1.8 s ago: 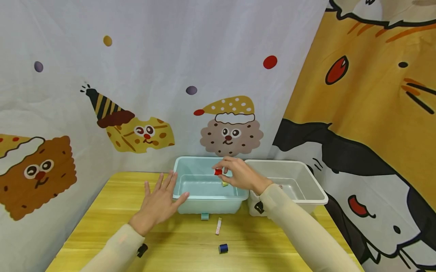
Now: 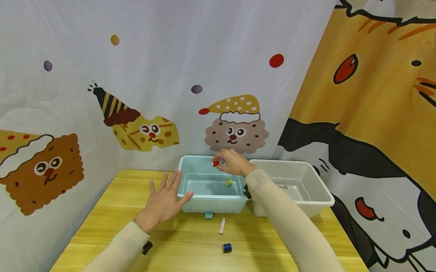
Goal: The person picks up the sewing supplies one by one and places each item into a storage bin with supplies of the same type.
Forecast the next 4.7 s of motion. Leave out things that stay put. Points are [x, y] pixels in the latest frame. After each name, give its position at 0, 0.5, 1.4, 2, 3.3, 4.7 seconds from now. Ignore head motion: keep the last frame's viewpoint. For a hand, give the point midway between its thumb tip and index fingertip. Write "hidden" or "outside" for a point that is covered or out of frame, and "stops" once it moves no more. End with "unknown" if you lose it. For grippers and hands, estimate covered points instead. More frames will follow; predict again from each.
red thread spool: [216, 163] [212, 182] stops
right hand: [215, 165] [216, 165] [218, 166] [221, 176] [226, 204] [225, 238]

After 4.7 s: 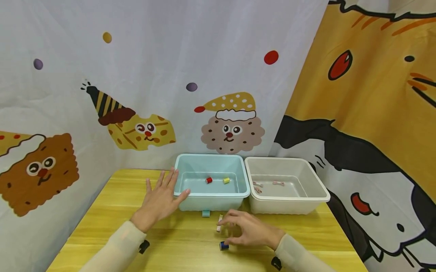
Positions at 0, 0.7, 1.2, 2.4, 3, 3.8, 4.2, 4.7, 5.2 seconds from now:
dark blue thread spool: [224, 246] [224, 244] [223, 241] [225, 223] [224, 215] [224, 199] [223, 192] [221, 183] [218, 177]
right hand: [221, 236] [223, 247] [224, 245] [224, 226] [225, 218] [223, 202] [222, 195] [221, 186] [217, 181]

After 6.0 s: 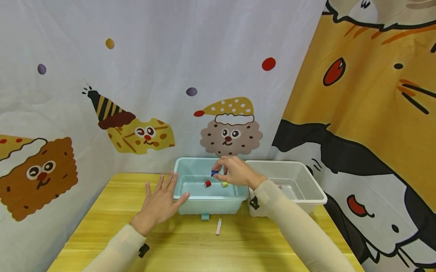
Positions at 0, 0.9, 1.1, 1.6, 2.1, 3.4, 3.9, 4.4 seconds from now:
dark blue thread spool: [215, 173] [215, 167] [216, 167] [216, 171] [217, 183] stops
right hand: [214, 176] [214, 169] [215, 168] [217, 165] [219, 165] [221, 171] [221, 179] [221, 188]

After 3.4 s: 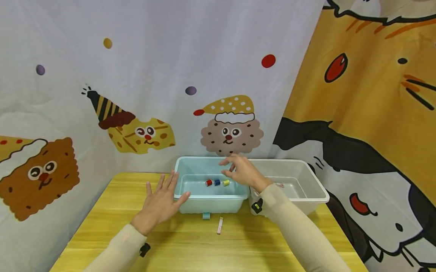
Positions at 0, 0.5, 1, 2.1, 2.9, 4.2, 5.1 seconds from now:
right hand: [221, 170] [221, 178] [221, 188] [220, 212] [218, 229] [222, 234] [223, 230]

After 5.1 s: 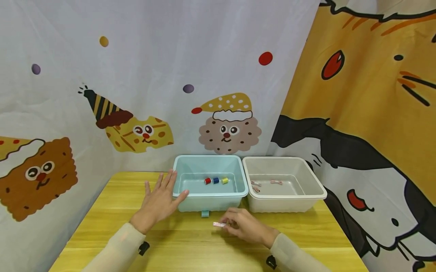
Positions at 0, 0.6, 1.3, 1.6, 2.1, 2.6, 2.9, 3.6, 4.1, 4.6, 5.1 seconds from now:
small pink clip: [220, 224] [226, 216] [242, 191] [248, 179] [257, 169] [263, 165] [265, 164] [267, 164] [267, 164] [263, 181] [263, 181]
right hand: [222, 227] [223, 217] [240, 194] [248, 182] [258, 171] [264, 166] [266, 166] [268, 165] stops

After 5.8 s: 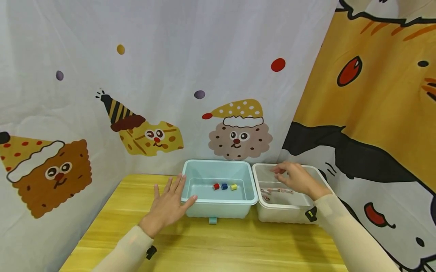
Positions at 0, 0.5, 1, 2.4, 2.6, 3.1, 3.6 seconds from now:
right hand: [274, 175] [273, 177] [269, 182] [251, 203] [247, 207] [236, 215] [229, 221]

